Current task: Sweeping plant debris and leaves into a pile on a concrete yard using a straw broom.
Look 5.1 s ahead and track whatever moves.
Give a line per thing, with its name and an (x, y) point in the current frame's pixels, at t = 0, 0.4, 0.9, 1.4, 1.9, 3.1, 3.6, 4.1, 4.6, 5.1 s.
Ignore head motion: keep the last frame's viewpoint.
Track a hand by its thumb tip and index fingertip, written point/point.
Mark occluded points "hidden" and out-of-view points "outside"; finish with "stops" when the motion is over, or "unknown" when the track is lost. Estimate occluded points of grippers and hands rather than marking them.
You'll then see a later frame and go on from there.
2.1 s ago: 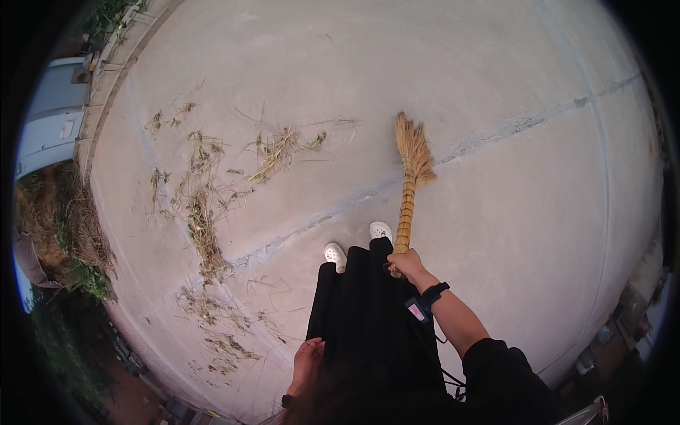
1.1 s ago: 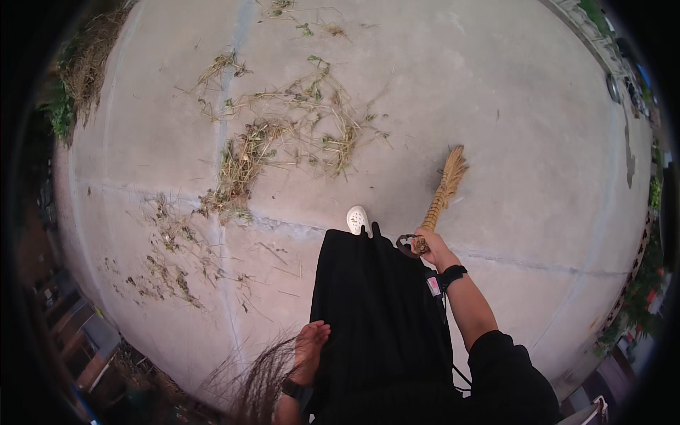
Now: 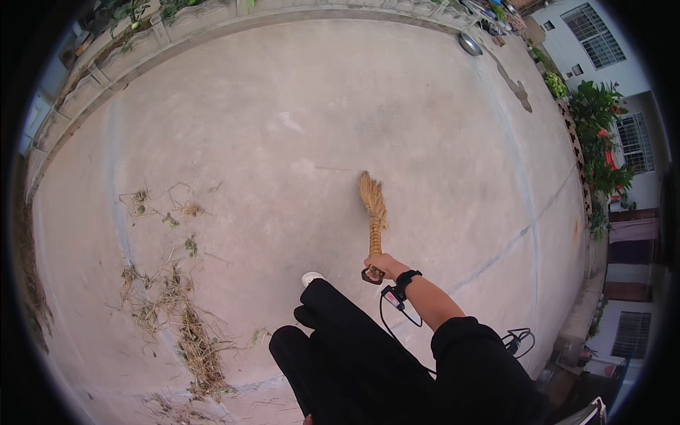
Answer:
straw broom: (376, 220) (224, 286) (252, 219) (153, 251) (121, 192) (127, 109) (62, 187) (82, 99) (65, 129) (54, 136)
left hand: (309, 409)/(317, 403) (291, 405)/(302, 399) (241, 382)/(251, 377) (232, 391)/(240, 383) (196, 340)/(203, 331) (98, 276)/(103, 269) (68, 252)/(72, 248) (54, 209)/(59, 207) (51, 169)/(56, 170) (48, 165)/(53, 166)
right hand: (370, 261)/(372, 261) (275, 314)/(279, 319) (293, 281)/(300, 276) (168, 286)/(172, 285) (146, 195)/(151, 196) (131, 119)/(135, 118) (71, 179)/(74, 180) (85, 103)/(88, 102) (68, 133)/(70, 131) (63, 129)/(66, 127)

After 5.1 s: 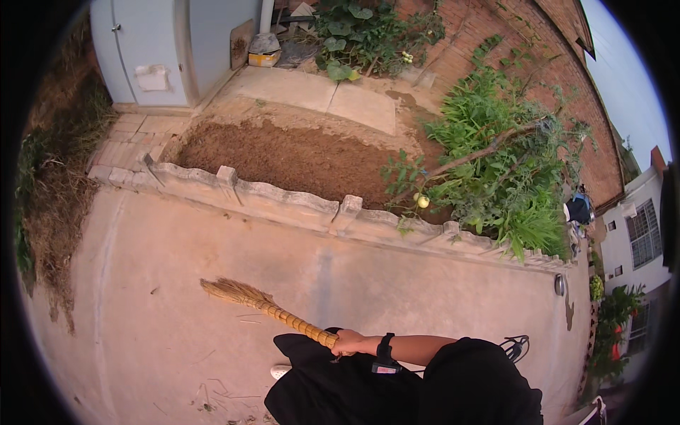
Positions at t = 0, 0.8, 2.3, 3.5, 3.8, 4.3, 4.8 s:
straw broom: (266, 306) (176, 362) (254, 273) outside outside outside outside
left hand: (294, 393)/(299, 392) (251, 402)/(258, 400) (191, 337)/(199, 333) outside outside outside outside
right hand: (332, 351)/(337, 348) (231, 385)/(234, 385) (257, 328)/(273, 328) outside outside outside outside

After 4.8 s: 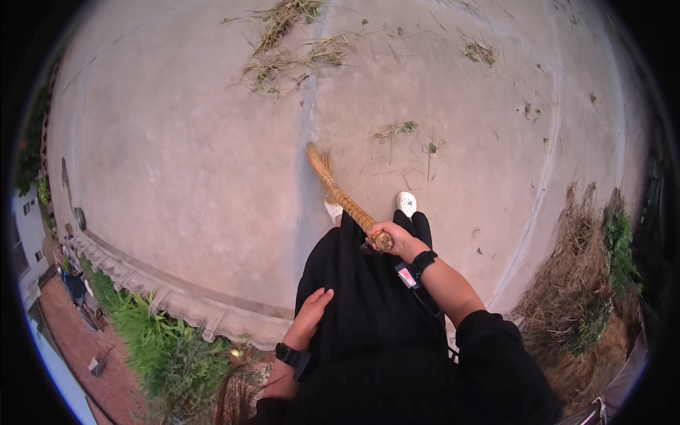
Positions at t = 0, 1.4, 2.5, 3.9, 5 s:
straw broom: (338, 194) (371, 239) (395, 233) (407, 59) (352, 106)
left hand: (332, 288)/(338, 288) (350, 325)/(355, 326) (357, 317)/(363, 315) (257, 210)/(268, 214) (250, 208)/(260, 212)
right hand: (374, 228)/(371, 229) (400, 274)/(395, 273) (429, 276)/(427, 275) (431, 81)/(442, 85) (388, 144)/(393, 133)

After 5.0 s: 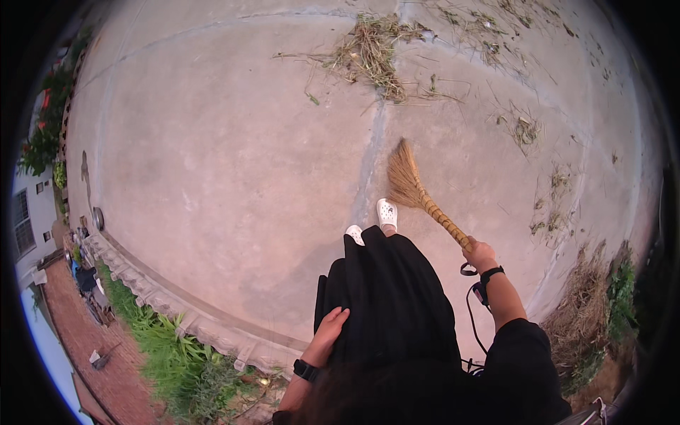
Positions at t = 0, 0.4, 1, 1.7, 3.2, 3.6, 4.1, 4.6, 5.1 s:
straw broom: (425, 201) (517, 227) (263, 80) (322, 48) (324, 93) (520, 167) (432, 123) (429, 120) (505, 138)
pile of dry stalks and leaves: (372, 53) (372, 53) (372, 53) (364, 41) (550, 162) stops
left hand: (345, 308)/(351, 309) (345, 283)/(352, 285) (291, 198)/(303, 204) (277, 190)/(286, 202) (291, 185)/(300, 195) (322, 191)/(329, 201) (336, 161)/(345, 167) (334, 161)/(343, 169) (297, 112)/(307, 118)
right hand: (453, 245)/(457, 232) (527, 242)/(530, 247) (309, 100)/(314, 89) (358, 62)/(365, 59) (363, 118)/(368, 111) (520, 182)/(524, 186) (495, 187)/(500, 173) (466, 154)/(469, 145) (529, 149)/(539, 157)

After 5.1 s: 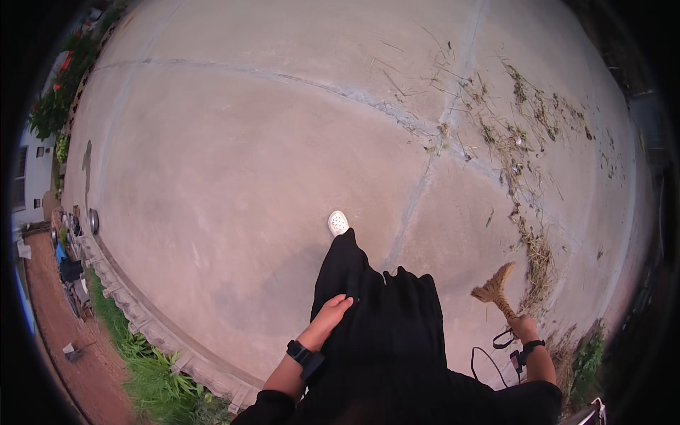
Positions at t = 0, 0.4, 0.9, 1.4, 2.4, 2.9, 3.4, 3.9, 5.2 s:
straw broom: (499, 299) (340, 166) (275, 108) (481, 139) (361, 20) (475, 93) (510, 136) (368, 78) (473, 69)
left hand: (350, 295)/(357, 297) (311, 256)/(322, 259) (325, 237)/(334, 242) (332, 188)/(341, 195) (348, 82)/(350, 94) (362, 85)/(359, 96) (383, 115)/(384, 124) (406, 117)/(408, 128) (448, 72)/(451, 80)
right hand: (514, 314)/(519, 317) (404, 212)/(411, 194) (305, 121)/(308, 117) (497, 166)/(502, 167) (384, 43)/(383, 45) (499, 123)/(502, 127) (526, 170)/(534, 179) (397, 106)/(398, 107) (503, 114)/(508, 109)

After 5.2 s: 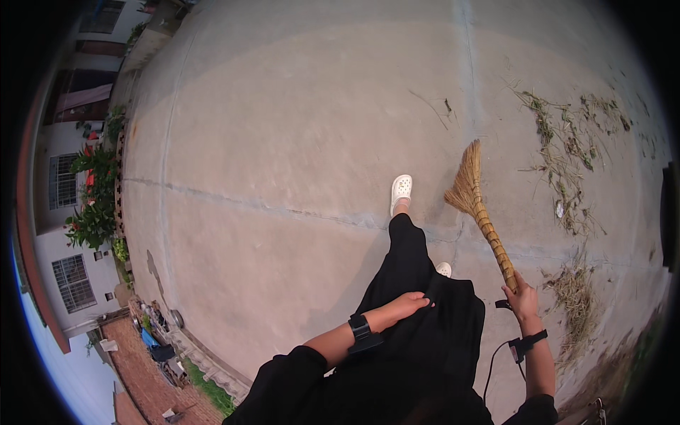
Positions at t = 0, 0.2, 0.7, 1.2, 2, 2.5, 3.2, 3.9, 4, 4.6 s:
straw broom: (479, 212) (383, 170) (315, 149) (476, 127) (385, 154) (513, 147) (375, 86) (410, 54) (438, 46) (587, 140)
left hand: (428, 298)/(433, 303) (406, 274)/(412, 280) (359, 257)/(369, 262) (350, 237)/(356, 244) (406, 234)/(410, 242) (424, 218)/(431, 224) (379, 136)/(382, 151) (396, 116)/(404, 124) (410, 109)/(418, 117) (484, 93)/(486, 102)
right hand: (505, 287)/(516, 270) (435, 229)/(438, 209) (347, 161)/(349, 157) (514, 165)/(520, 160) (437, 194)/(439, 187) (546, 190)/(549, 182) (429, 119)/(431, 109) (457, 70)/(455, 70) (480, 67)/(478, 66) (604, 175)/(605, 174)

